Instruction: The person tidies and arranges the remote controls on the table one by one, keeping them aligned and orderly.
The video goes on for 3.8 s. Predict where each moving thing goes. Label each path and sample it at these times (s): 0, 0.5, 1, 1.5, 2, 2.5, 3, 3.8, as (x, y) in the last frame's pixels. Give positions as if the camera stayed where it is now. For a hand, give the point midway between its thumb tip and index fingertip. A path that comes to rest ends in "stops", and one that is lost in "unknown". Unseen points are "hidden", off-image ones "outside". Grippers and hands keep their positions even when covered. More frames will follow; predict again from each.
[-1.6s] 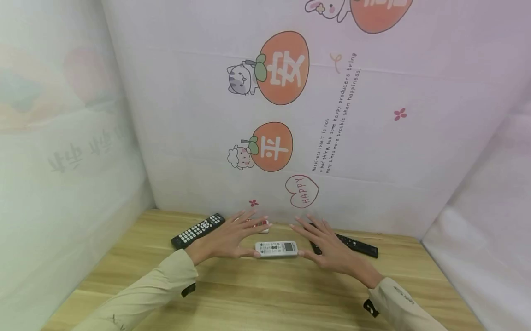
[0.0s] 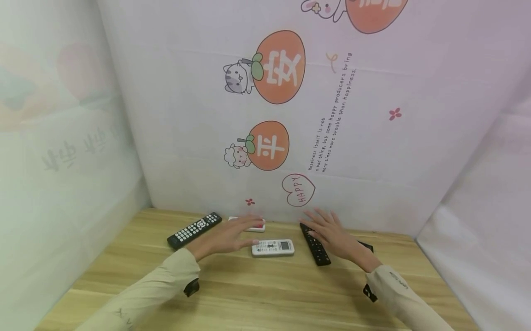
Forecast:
long black remote: (314, 244) (314, 244) (314, 244) (314, 242) (309, 243) (309, 243) (308, 240) (307, 235)
left hand: (266, 233) (270, 234) (270, 234) (273, 239) (268, 246) stops
right hand: (311, 226) (315, 231) (318, 240) (320, 243) (315, 244) (312, 246) (308, 242) (306, 235)

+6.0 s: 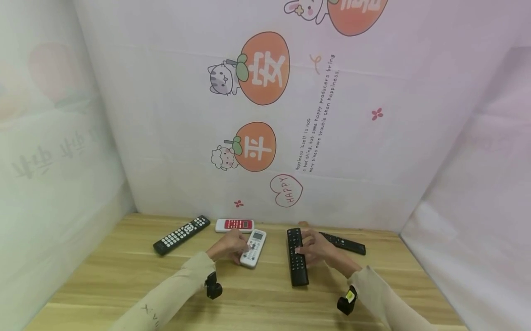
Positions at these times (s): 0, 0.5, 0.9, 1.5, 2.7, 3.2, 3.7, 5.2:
long black remote: (297, 257) (288, 269) (285, 274) (289, 269) (289, 265) stops
right hand: (304, 245) (296, 257) (293, 262) (296, 257) (297, 251) (304, 236) (313, 229) (335, 237)

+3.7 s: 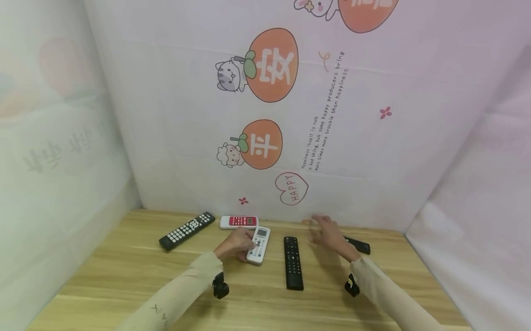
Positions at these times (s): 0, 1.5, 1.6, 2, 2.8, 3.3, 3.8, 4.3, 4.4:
slim black remote: (348, 243) (346, 242) (346, 243) (346, 242) (340, 240) (333, 240) (326, 240) (318, 247) (317, 248)
right hand: (317, 228) (339, 236) (340, 238) (340, 240) (335, 229) (330, 224) (327, 223) (323, 231) (322, 232)

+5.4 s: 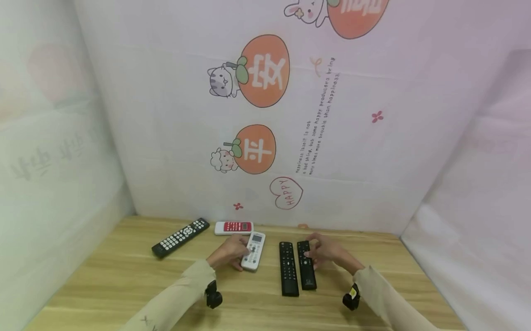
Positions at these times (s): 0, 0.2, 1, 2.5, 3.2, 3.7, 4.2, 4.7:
white remote with display: (253, 251) (253, 251) (253, 251) (254, 251) (254, 252) (254, 251) (257, 255) (265, 261)
left hand: (254, 250) (254, 250) (253, 252) (259, 250) (256, 249) (255, 247) (259, 249) (265, 257)

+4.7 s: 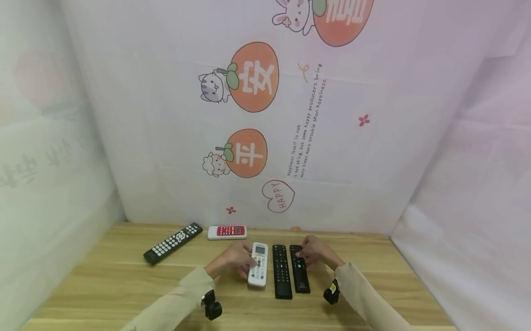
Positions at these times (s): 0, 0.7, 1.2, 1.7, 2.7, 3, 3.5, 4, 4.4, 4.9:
red and white remote: (227, 233) (227, 233) (227, 233) (227, 233) (227, 233) (227, 233) (227, 233) (228, 232) (228, 240) (225, 246)
left hand: (259, 260) (260, 267) (260, 267) (259, 262) (241, 229) (237, 223) (236, 230) (236, 231) (232, 236) (231, 244)

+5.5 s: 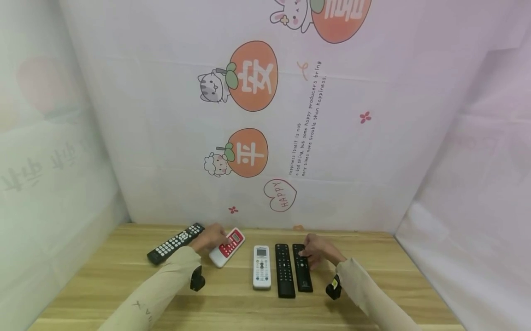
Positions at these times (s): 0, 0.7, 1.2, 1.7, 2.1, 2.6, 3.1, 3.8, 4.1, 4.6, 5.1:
red and white remote: (227, 247) (226, 246) (229, 244) (235, 249) (237, 256) (239, 259) (240, 262) stops
left hand: (232, 242) (229, 239) (231, 234) (237, 237) (239, 242) (242, 246) (241, 250) (240, 251) (240, 251) (233, 244) (218, 233)

